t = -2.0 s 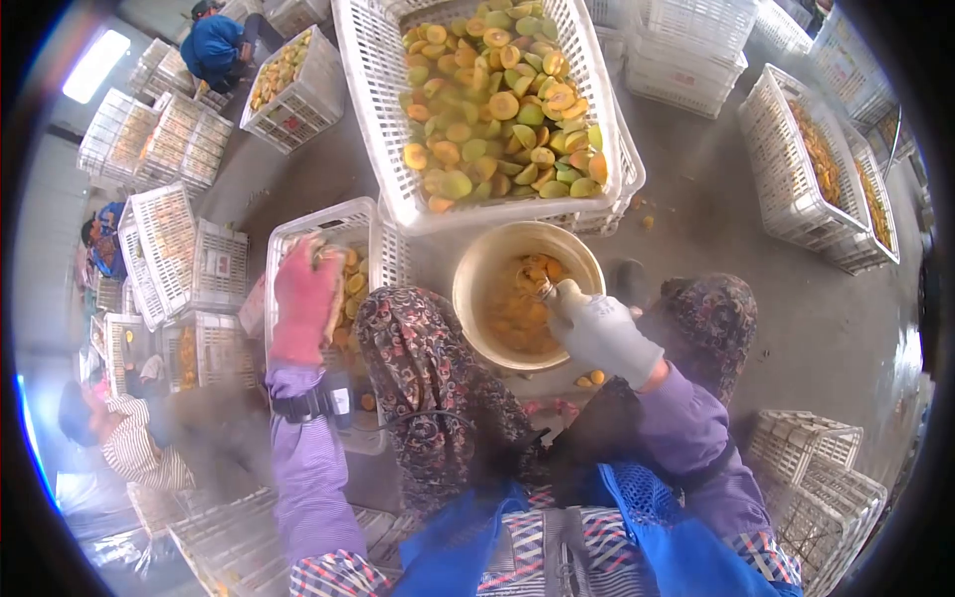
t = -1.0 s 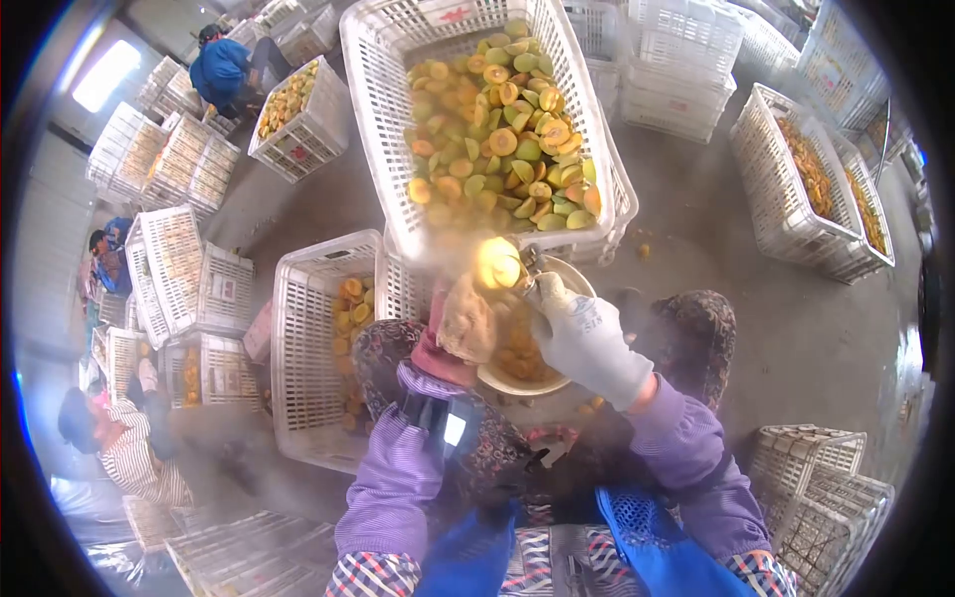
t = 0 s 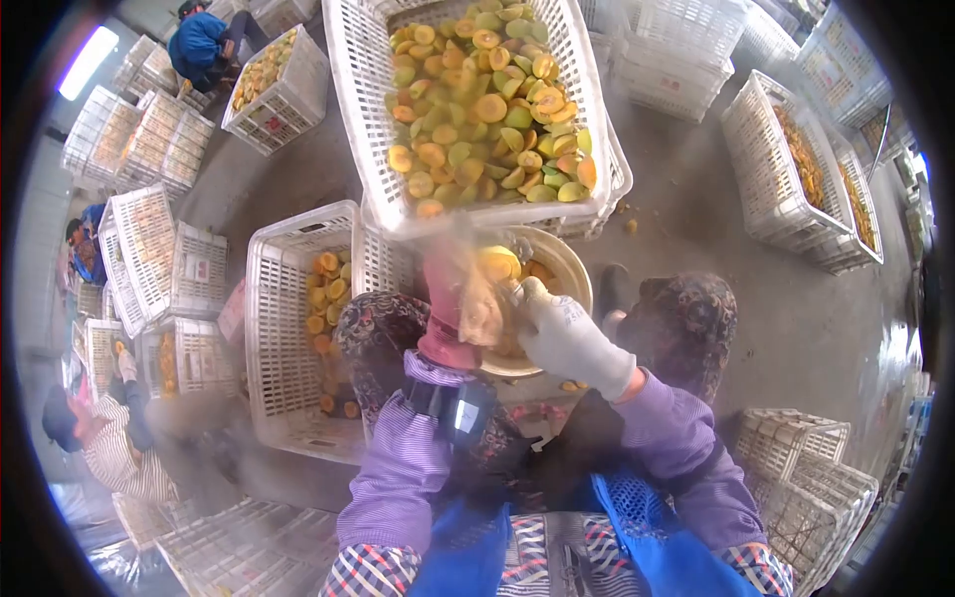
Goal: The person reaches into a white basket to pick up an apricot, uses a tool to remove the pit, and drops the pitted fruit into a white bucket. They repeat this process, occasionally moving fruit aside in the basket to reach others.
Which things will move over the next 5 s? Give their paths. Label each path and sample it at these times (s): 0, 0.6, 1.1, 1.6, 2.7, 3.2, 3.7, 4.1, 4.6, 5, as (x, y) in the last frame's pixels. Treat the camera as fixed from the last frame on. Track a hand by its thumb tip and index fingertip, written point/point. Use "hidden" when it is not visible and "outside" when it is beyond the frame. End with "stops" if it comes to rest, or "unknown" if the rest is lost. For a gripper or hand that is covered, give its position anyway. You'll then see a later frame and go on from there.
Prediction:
metal pitting tool: (515, 290) (527, 302) (522, 304) (547, 304) (519, 257) (522, 269) (525, 289) (526, 323) (528, 313) (537, 296)
apricot half: (497, 266) (515, 270) (503, 265) (316, 271) hidden hidden hidden hidden hidden hidden
apricot half: (430, 207) (430, 207) (430, 207) (430, 207) (480, 255) (492, 262) (497, 271) (489, 272) hidden hidden
apricot half: (398, 158) (398, 158) (398, 158) (398, 158) (398, 158) (398, 158) (398, 158) (398, 158) (398, 158) (415, 178)
left hand: (484, 250)/(494, 246) (508, 242)/(518, 235) (485, 238)/(509, 231) (323, 259)/(316, 236) (484, 279)/(484, 261) (504, 275)/(492, 261) (469, 233)/(501, 243) (486, 249)/(496, 240) (404, 184)/(396, 157) (422, 169)/(412, 151)
right hand: (519, 321)/(525, 304) (526, 334)/(526, 333) (525, 333)/(515, 306) (556, 318)/(565, 307) (521, 306)/(530, 280) (535, 305)/(536, 269) (527, 324)/(528, 304) (529, 354)/(530, 352) (539, 335)/(550, 324) (544, 312)/(556, 307)

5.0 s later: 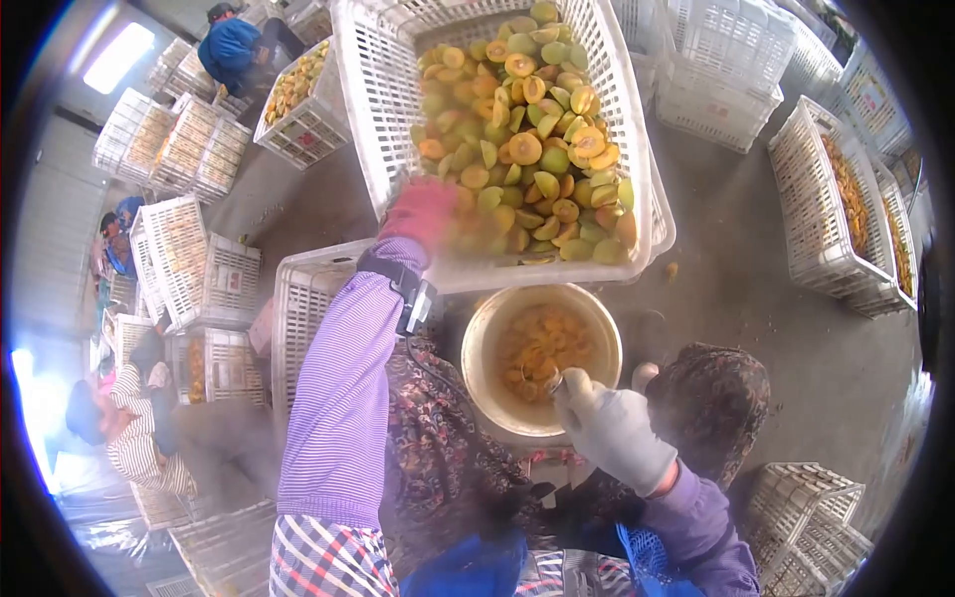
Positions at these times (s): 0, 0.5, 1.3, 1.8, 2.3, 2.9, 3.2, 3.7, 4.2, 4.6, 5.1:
metal pitting tool: (557, 382) (524, 365) (531, 368) (515, 396) (582, 378) (547, 330) (555, 332) (552, 346) (555, 385) (555, 369) (562, 360)
apricot half: (439, 241) (467, 301) (505, 346) (485, 364) hidden hidden hidden hidden hidden hidden hidden
apricot half: hidden hidden hidden hidden hidden (496, 268) (518, 328) (521, 344) (408, 347) hidden hidden
left hand: (450, 214)/(440, 192) (459, 301)/(469, 271) (497, 332)/(512, 320) (449, 341)/(469, 334) (437, 232)/(430, 196) (489, 274)/(492, 248) (471, 373)/(487, 335) (499, 317)/(523, 322) (385, 324)/(394, 304) (478, 241)/(458, 214) (505, 218)/(499, 207)
right hand: (562, 399)/(575, 395) (524, 400)/(540, 375) (534, 413)/(531, 371) (525, 426)/(529, 404) (590, 399)/(600, 386) (549, 363)/(568, 349) (553, 396)/(561, 355) (544, 395)/(544, 366) (558, 412)/(565, 395) (563, 390)/(572, 380) (565, 380)/(577, 371)

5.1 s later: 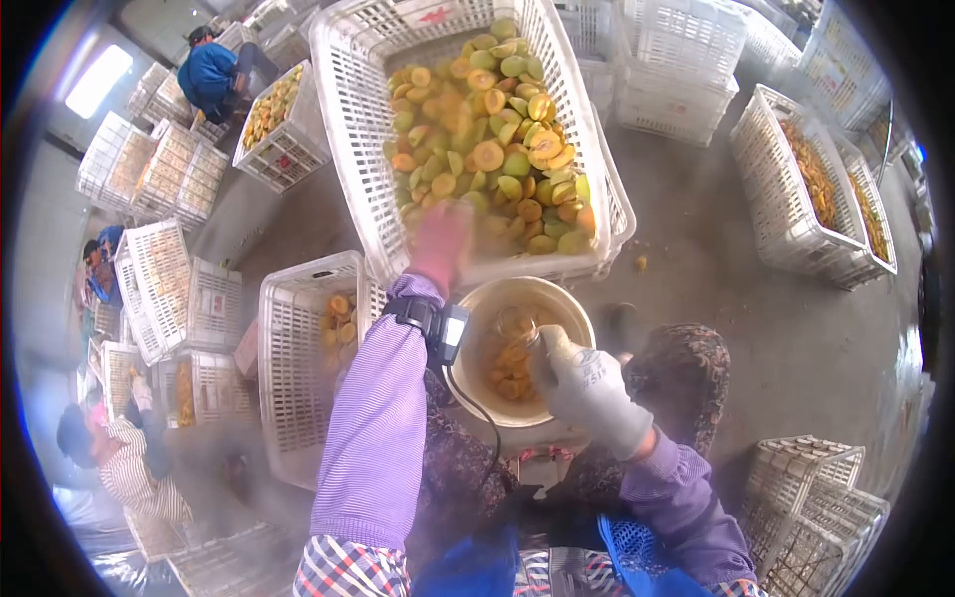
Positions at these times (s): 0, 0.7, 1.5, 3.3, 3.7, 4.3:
metal pitting tool: (531, 337) (539, 307) (528, 331) (536, 366) (523, 307) (540, 306)
apricot half: hidden (480, 268) (502, 313) hidden hidden hidden
apricot half: hidden hidden hidden hidden (481, 272) (506, 312)
left hand: (472, 219)/(467, 210) (494, 276)/(492, 238) (503, 345)/(499, 322) (475, 213)/(464, 203) (454, 297)/(472, 275) (486, 318)/(504, 312)
right hand: (535, 355)/(546, 347) (543, 348)/(554, 321) (540, 379)/(537, 329) (548, 381)/(560, 373) (530, 341)/(537, 318) (542, 359)/(538, 327)

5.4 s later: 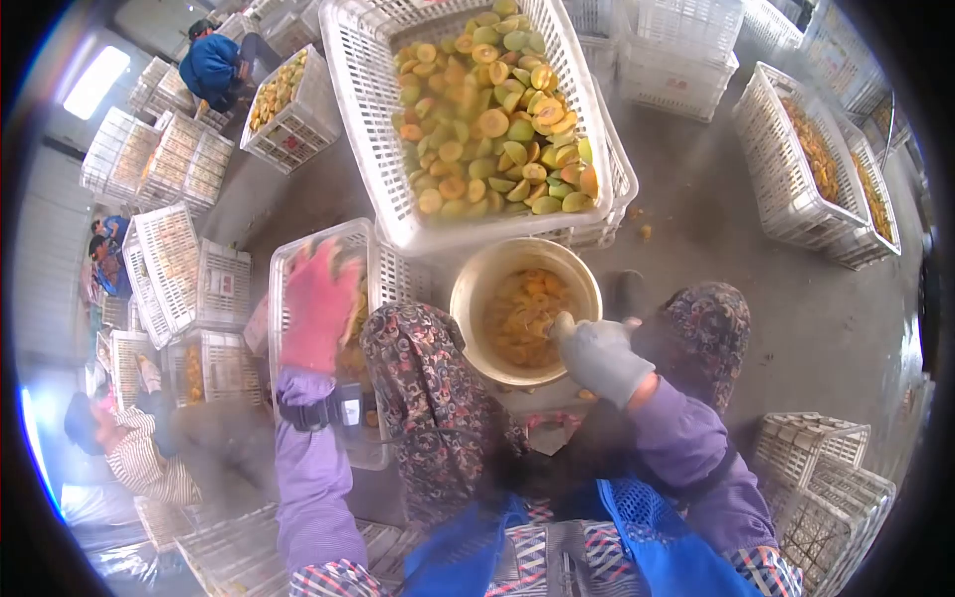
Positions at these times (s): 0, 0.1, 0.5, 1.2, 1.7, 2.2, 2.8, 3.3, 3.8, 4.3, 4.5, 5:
metal pitting tool: (551, 327) (543, 320) (543, 312) (551, 283) (524, 264) (530, 293) (555, 321) (538, 308) (551, 297) (549, 302) (552, 302) (545, 307)
apricot half: hidden hidden hidden (445, 210) (494, 248) (509, 268) hidden hidden hidden hidden hidden hidden
left hand: (357, 258)/(345, 239) (409, 229)/(403, 212) (466, 210)/(467, 198) (455, 208)/(463, 203) (496, 286)/(501, 265) (502, 260)/(525, 257) (373, 247)/(370, 245) (481, 189)/(470, 189) (434, 193)/(443, 179) (455, 187)/(452, 158) (513, 161)/(501, 138) (537, 189)/(536, 164)
right hand: (570, 342)/(573, 327) (563, 337)/(568, 327) (560, 333)/(568, 315) (557, 308)/(568, 298) (531, 298)/(536, 277) (531, 323)/(532, 308) (564, 346)/(566, 328) (553, 356)/(563, 308) (563, 322)/(574, 317) (571, 347)/(571, 312) (570, 352)/(571, 303) (559, 337)/(562, 316)

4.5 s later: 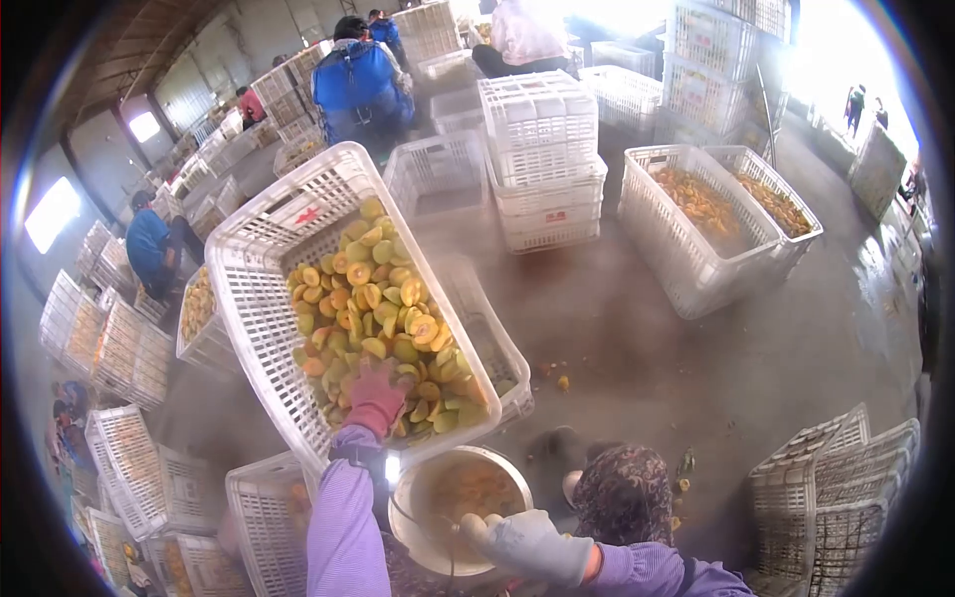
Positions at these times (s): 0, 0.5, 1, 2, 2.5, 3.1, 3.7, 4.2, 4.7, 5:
metal pitting tool: (457, 527) (450, 535) (467, 500) (435, 562) outside (488, 564) (536, 545) (530, 555) (477, 536) (384, 487)
apricot half: hidden hidden (392, 421) (411, 580) outside outside (480, 596) outside (401, 520) (359, 472)
left hand: (404, 386)/(390, 363) (432, 408)/(426, 382) (394, 424)/(394, 406) (436, 574)/(447, 560) (451, 595)/(463, 581) (461, 596)/(467, 582) (460, 583)/(480, 566) outside/(472, 576) (386, 524)/(401, 502) (378, 473)/(387, 448)
right hand: (488, 558)/(471, 528) (470, 554)/(467, 538) (481, 518)/(481, 504) (455, 579)/(453, 563) outside (499, 583)/(499, 566) (544, 563)/(546, 547) (542, 572)/(546, 557) (497, 560)/(504, 534) (405, 517)/(402, 485)

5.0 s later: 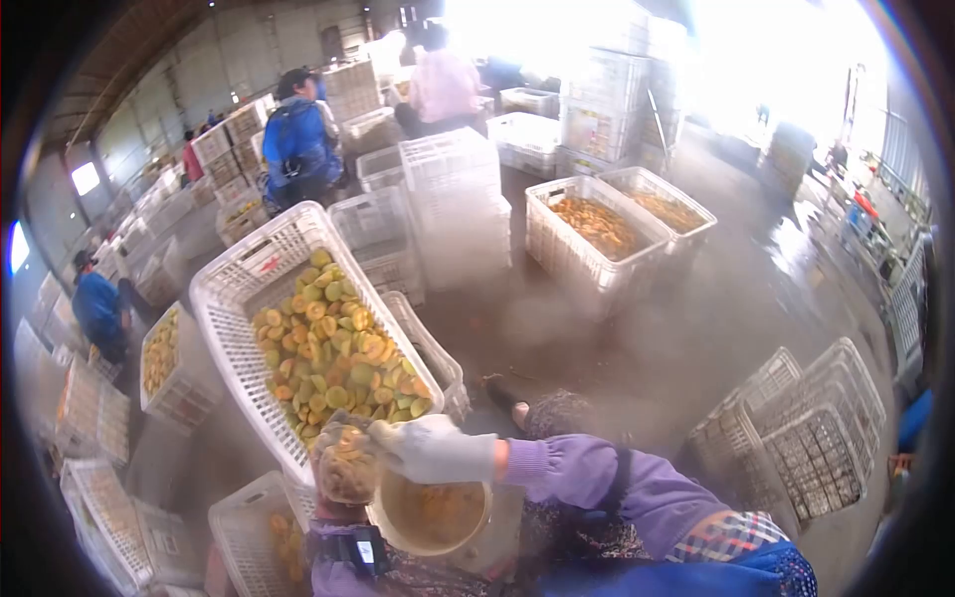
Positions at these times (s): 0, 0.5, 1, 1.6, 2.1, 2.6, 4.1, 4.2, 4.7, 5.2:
metal pitting tool: (366, 433) (359, 432) (376, 422) (364, 425) (371, 443) (373, 440) (418, 483) (423, 486) (411, 439) (374, 414)
apricot half: (343, 439) (333, 432) (349, 430) (354, 445) (353, 449) (353, 450) (297, 472) (275, 499) hidden hidden
left hand: (358, 435)/(362, 418) (357, 430)/(342, 421) (377, 425)/(358, 421) (360, 472)/(355, 459) (367, 482)/(355, 460) (361, 473)/(350, 451) (295, 456)/(290, 451) (278, 489)/(259, 479) (350, 401)/(338, 382) (331, 437)/(336, 419)
right hand: (384, 454)/(378, 431) (374, 451)/(377, 437) (398, 432)/(396, 425) (388, 455)/(378, 434) (396, 463)/(381, 446) (398, 464)/(382, 443) (434, 485)/(430, 477) (439, 484)/(438, 476) (426, 443)/(428, 431) (396, 431)/(395, 414)

